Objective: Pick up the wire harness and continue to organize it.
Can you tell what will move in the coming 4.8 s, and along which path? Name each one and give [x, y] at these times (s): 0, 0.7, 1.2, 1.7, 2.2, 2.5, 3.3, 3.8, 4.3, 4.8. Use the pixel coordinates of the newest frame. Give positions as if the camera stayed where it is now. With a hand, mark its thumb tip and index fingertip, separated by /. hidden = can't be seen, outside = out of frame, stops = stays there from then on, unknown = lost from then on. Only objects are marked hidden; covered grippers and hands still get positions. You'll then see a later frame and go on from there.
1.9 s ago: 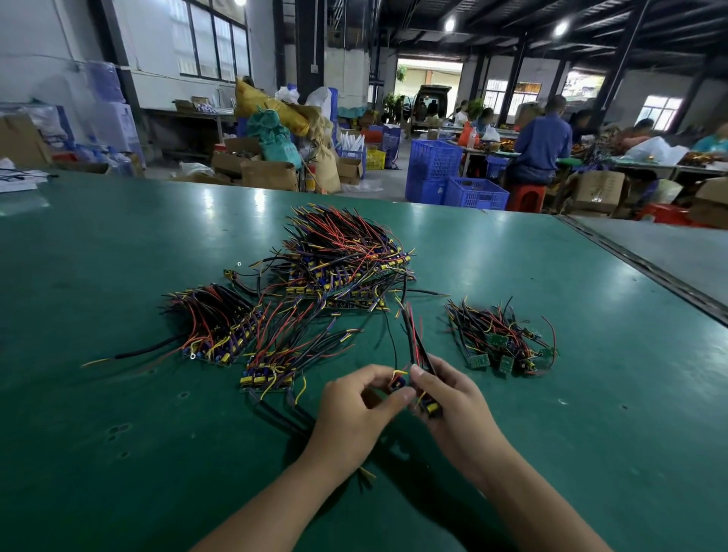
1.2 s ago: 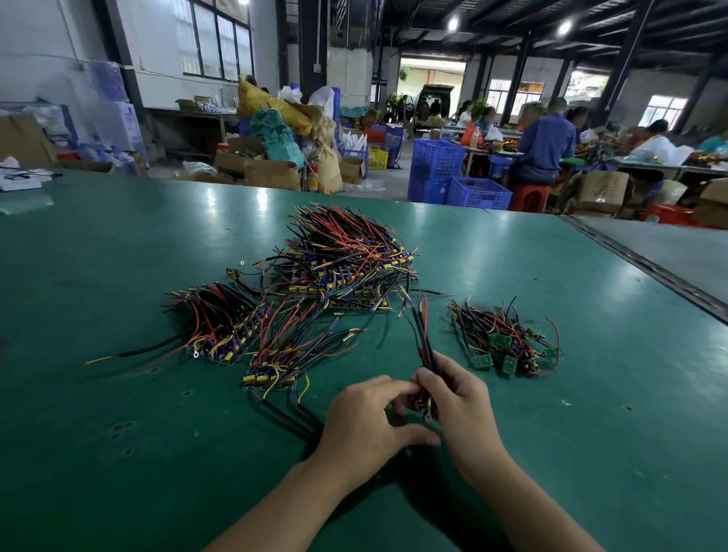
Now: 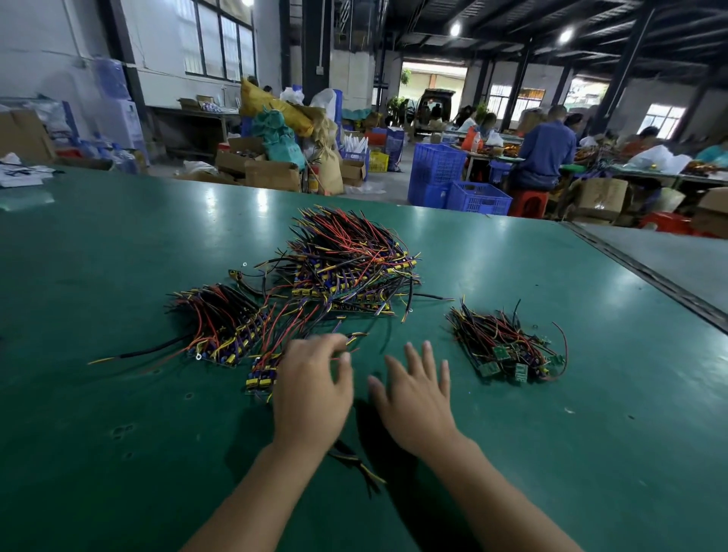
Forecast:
wire harness with circuit boards: [266, 371] [350, 383] [350, 351] [368, 360] [367, 359] [376, 365] [378, 379] [380, 387] [371, 382] [365, 375]
left hand: [346, 353]/[344, 338] [323, 366]/[324, 364] [321, 351]/[301, 347] [338, 357]/[322, 349] [335, 355]/[320, 348] [347, 359]/[334, 347] [368, 370]/[366, 377] [378, 372]/[374, 381] [357, 344]/[368, 370] [355, 346]/[353, 371]
right hand: [370, 374]/[384, 353] [379, 378]/[380, 384] [409, 356]/[398, 368] [391, 381]/[393, 394] [396, 375]/[403, 382] [391, 376]/[379, 374] [395, 379]/[377, 374] [408, 398]/[385, 386] [382, 386]/[374, 390] [381, 396]/[370, 402]

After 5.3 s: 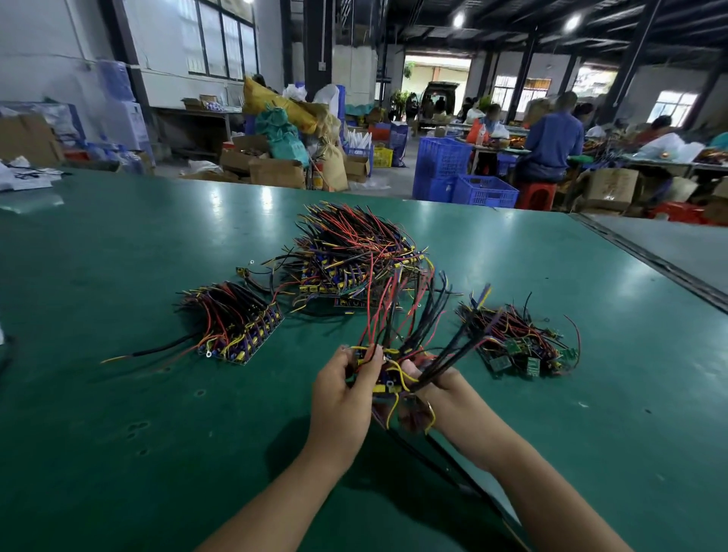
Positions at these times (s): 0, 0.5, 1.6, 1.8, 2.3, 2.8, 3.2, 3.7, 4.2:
wire harness with circuit boards: [389, 373] [395, 377] [391, 377] [391, 376] [388, 376] [410, 372] [406, 378] [430, 364] [446, 361]
wire harness with circuit boards: hidden hidden hidden hidden hidden [361, 368] [363, 373] [376, 369] [389, 374]
left hand: [378, 347]/[386, 368] [385, 343]/[410, 374] [377, 348]/[412, 366] [376, 349]/[412, 367] [373, 344]/[409, 364] [367, 334]/[412, 354] [359, 333]/[370, 378] [377, 341]/[385, 385] [406, 365]/[383, 410]
right hand: [400, 363]/[389, 381] [404, 368]/[400, 383] [410, 362]/[396, 370] [409, 361]/[394, 373] [404, 357]/[397, 376] [412, 353]/[406, 377] [405, 366]/[403, 381] [431, 345]/[424, 357] [445, 340]/[449, 357]

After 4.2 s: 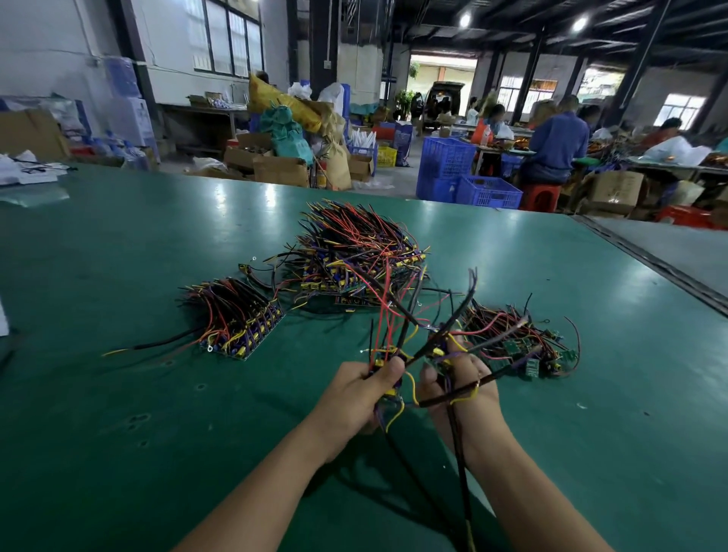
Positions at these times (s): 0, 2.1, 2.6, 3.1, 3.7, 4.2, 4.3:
wire harness with circuit boards: [444, 359] hidden [456, 363] [456, 367] [435, 367] [423, 367] [421, 365]
wire harness with circuit boards: [387, 370] [388, 382] [380, 380] [312, 346] [277, 367] stops
left hand: [403, 361]/[380, 405] [399, 365]/[398, 357] [365, 355]/[366, 355] [294, 336]/[298, 324] [420, 372]/[423, 384] [410, 365]/[414, 388] [404, 360]/[407, 385]

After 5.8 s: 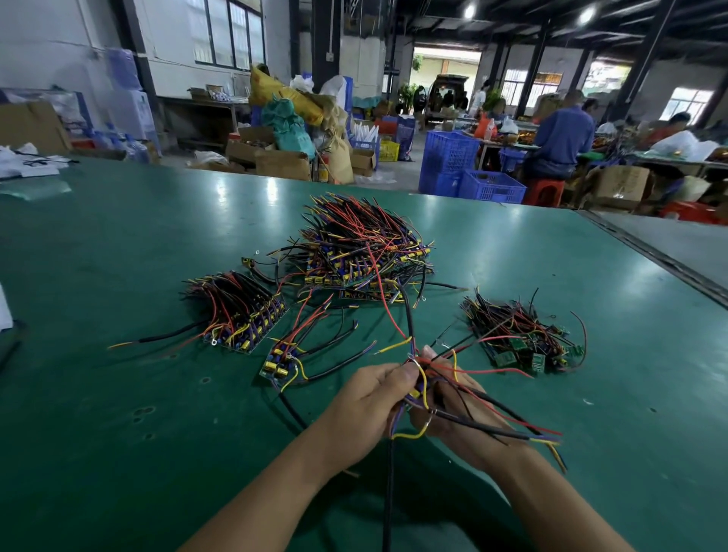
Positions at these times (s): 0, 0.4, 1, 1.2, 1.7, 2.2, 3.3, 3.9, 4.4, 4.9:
wire harness with circuit boards: [424, 385] [418, 385] [464, 342] [466, 341] [438, 388] [420, 384] [423, 391] [420, 396] [411, 373] [408, 371]
wire harness with circuit boards: hidden hidden [382, 368] [366, 372] [362, 370] stops
left hand: [418, 362]/[435, 404] [411, 360]/[420, 413] [392, 345]/[367, 389] [365, 344]/[340, 385] [394, 361]/[398, 357] [409, 365]/[411, 338] [430, 358]/[410, 421] unknown

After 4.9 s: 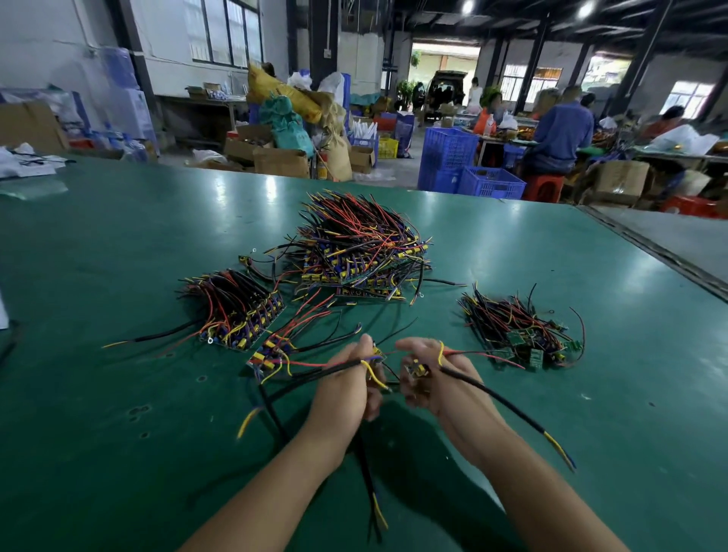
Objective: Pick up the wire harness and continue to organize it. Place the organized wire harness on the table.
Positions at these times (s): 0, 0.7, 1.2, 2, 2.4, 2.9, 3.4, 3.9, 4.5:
wire harness with circuit boards: [404, 368] [408, 379] [403, 367] [436, 363] [380, 374] [372, 391] [460, 318] [504, 312] hidden
wire harness with circuit boards: [350, 364] [350, 364] [350, 364] [350, 364] [350, 364] [350, 364] [350, 364] [373, 373] [351, 370]
left hand: [369, 339]/[376, 369] [359, 367]/[380, 354] [384, 361]/[385, 334] [431, 388]/[424, 344] [404, 346]/[406, 366] [337, 318]/[351, 364] [356, 328]/[358, 363] [367, 343]/[377, 360] [355, 368]/[344, 337]
right hand: [406, 348]/[393, 353] [407, 342]/[403, 352] [376, 358]/[387, 345] [438, 331]/[423, 350] [369, 402]/[367, 402] [365, 394]/[350, 384] [447, 319]/[444, 312] [506, 309]/[510, 320] [482, 307]/[491, 295]

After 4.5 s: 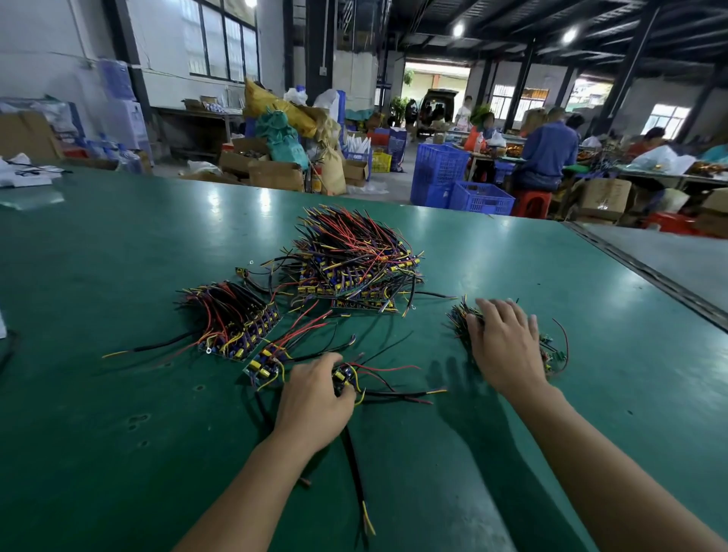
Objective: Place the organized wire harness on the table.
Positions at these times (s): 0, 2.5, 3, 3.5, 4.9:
wire harness with circuit boards: [347, 379] [383, 382] [372, 361] [379, 370] [357, 350]
wire harness with a single circuit board: hidden [405, 387] [426, 377] [444, 377] [419, 380]
left hand: [350, 378]/[339, 348] [376, 378]/[386, 374] [367, 359]/[366, 362] [373, 367]/[393, 363] [361, 345]/[379, 339]
right hand: [470, 319]/[479, 308] [399, 383]/[394, 371] [417, 363]/[412, 354] [443, 362]/[441, 340] [418, 374]/[416, 371]

